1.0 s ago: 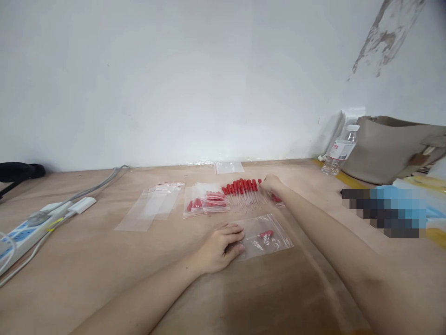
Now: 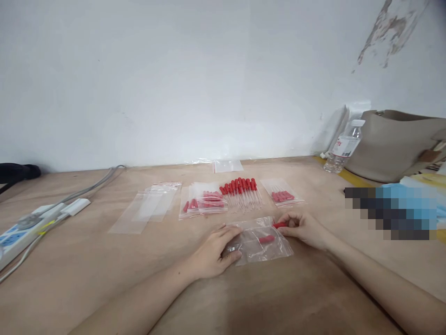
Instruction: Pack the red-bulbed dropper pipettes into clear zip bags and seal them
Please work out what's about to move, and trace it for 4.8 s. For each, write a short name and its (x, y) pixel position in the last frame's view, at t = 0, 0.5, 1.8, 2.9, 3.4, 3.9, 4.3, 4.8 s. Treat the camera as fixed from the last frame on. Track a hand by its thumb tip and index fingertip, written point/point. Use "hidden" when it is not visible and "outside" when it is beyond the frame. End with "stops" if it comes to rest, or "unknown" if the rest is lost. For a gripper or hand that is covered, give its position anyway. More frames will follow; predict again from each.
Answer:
red-bulbed pipette: (272, 227) (261, 233) (259, 242) stops
red-bulbed pipette: (256, 190) (256, 190) (271, 184) (256, 234) stops
red-bulbed pipette: hidden hidden (260, 194) (260, 194) (260, 194) (276, 201) (290, 207) (286, 215)
right hand: (278, 231)/(279, 227) (274, 233)/(270, 230) (270, 190)/(275, 172) (272, 229)/(272, 232) (261, 193)/(264, 187) unknown

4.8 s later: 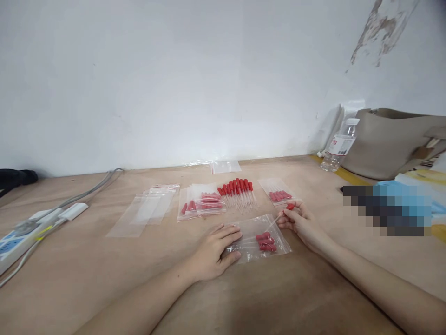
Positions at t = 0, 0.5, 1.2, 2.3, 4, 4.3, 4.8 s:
clear zip bag: (259, 238) (257, 240) (256, 240) (256, 239) (280, 208) (279, 190) (292, 206)
zip bag of pipettes: (278, 193) (278, 193) (278, 193) (278, 193) (278, 193) (278, 193) (268, 195)
red-bulbed pipette: (282, 215) (264, 229) (255, 233) (255, 233) hidden hidden hidden
red-bulbed pipette: (252, 192) (252, 192) (252, 190) (285, 206) hidden hidden hidden
left hand: (239, 255)/(245, 235) (239, 255)/(244, 229) (239, 254)/(244, 233) (239, 254)/(245, 233) (233, 242)/(236, 220) (197, 204)/(196, 193) (156, 205)/(143, 206)
right hand: (281, 208)/(289, 206) (270, 229)/(271, 227) (251, 188)/(253, 188) (288, 199)/(295, 199) (295, 191)/(290, 194) (285, 182)/(284, 181) (272, 190)/(280, 195)

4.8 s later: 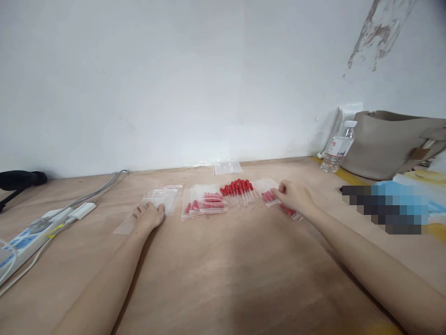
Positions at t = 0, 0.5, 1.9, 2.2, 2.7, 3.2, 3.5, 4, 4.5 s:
clear zip bag: (136, 217) (137, 215) (243, 237) (242, 237) (241, 235) (250, 233) (254, 234) (253, 234) hidden
red-bulbed pipette: hidden (273, 180) (277, 211) (271, 214) (261, 230) (252, 236) stops
left hand: (161, 205)/(148, 205) (154, 203)/(153, 209) (241, 252)/(250, 237) (242, 252)/(249, 230) (242, 252)/(247, 227) (238, 248)/(243, 230) (238, 249)/(244, 238) (239, 249)/(246, 239) unknown
right hand: (273, 190)/(281, 195) (267, 175)/(268, 178) (271, 209)/(282, 197) (273, 209)/(276, 205) (269, 231)/(269, 227) (266, 235)/(262, 236) (265, 201)/(264, 203) (256, 188)/(256, 186) (254, 193)/(255, 195)

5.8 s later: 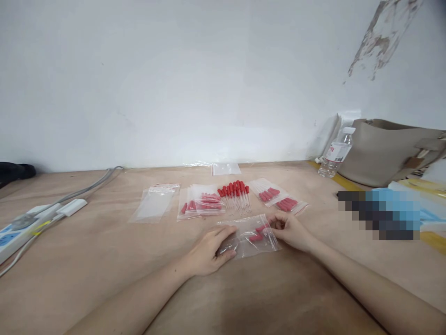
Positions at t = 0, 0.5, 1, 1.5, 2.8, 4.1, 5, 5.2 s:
red-bulbed pipette: (256, 231) (249, 237) stops
red-bulbed pipette: (248, 195) (248, 195) (248, 195) hidden (270, 218) (246, 228) stops
red-bulbed pipette: hidden hidden hidden hidden (246, 194) (248, 192) (278, 209) (270, 217)
left hand: (234, 252)/(241, 229) (236, 253)/(242, 237) (235, 254)/(243, 239) (235, 255)/(243, 238) (235, 253)/(242, 233) (235, 253)/(244, 240) (234, 253)/(244, 236) (235, 252)/(244, 235)
right hand: (263, 230)/(266, 228) (263, 228)/(260, 231) (255, 194)/(255, 195) unknown

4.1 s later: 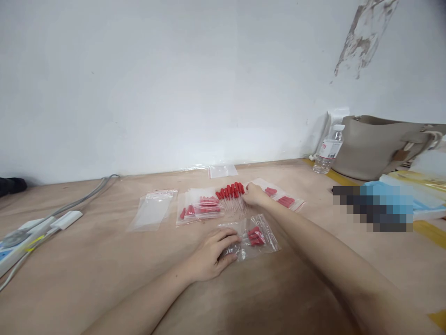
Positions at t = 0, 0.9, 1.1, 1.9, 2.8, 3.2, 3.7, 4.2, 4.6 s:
red-bulbed pipette: (246, 194) (276, 209) (269, 217) (255, 231) (246, 233) stops
red-bulbed pipette: hidden (246, 195) (246, 195) (246, 195) (245, 195) (281, 209) (279, 216) (274, 218) (266, 222)
left hand: (236, 255)/(244, 241) (235, 256)/(244, 237) (236, 255)/(244, 237) (235, 255)/(240, 230) (236, 258)/(240, 242) (236, 258)/(240, 241) (235, 256)/(240, 240) (235, 255)/(240, 238) (236, 255)/(240, 235)
right hand: (243, 198)/(242, 193) (276, 204)/(280, 200) (276, 207)/(278, 206) (264, 230)/(257, 227) (244, 197)/(244, 194) (279, 204)/(289, 190) (275, 213)/(281, 203) (273, 217)/(280, 212) (267, 223)/(268, 219)

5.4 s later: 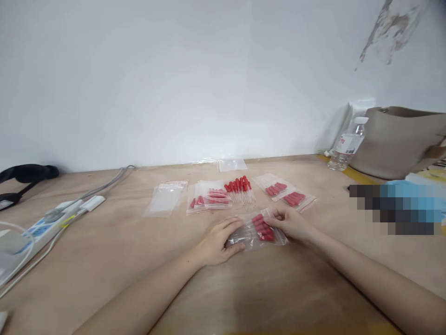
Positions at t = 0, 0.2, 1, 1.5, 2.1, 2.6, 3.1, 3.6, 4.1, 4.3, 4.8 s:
clear zip bag: (258, 230) (266, 231) (284, 187) stops
clear zip bag: (167, 198) (167, 198) (167, 198) (167, 198) (162, 199) (162, 190) (244, 232) (244, 230) (247, 231) (249, 233) (252, 233)
stack of bagged pipettes: (209, 197) (209, 197) (209, 197) (205, 197) (194, 196) stops
red-bulbed pipette: hidden hidden (252, 192) (252, 191) (251, 190) (271, 201) (284, 212) (268, 217) (257, 227) (252, 230) (250, 237)
left hand: (244, 247)/(247, 224) (240, 238)/(244, 221) (227, 218)/(228, 211) (221, 204)/(222, 192) (166, 194)/(161, 191) (156, 191)/(159, 189) (237, 241)/(247, 226) (240, 245)/(246, 221) (238, 243)/(243, 218) (235, 246)/(239, 224) (234, 243)/(242, 231)

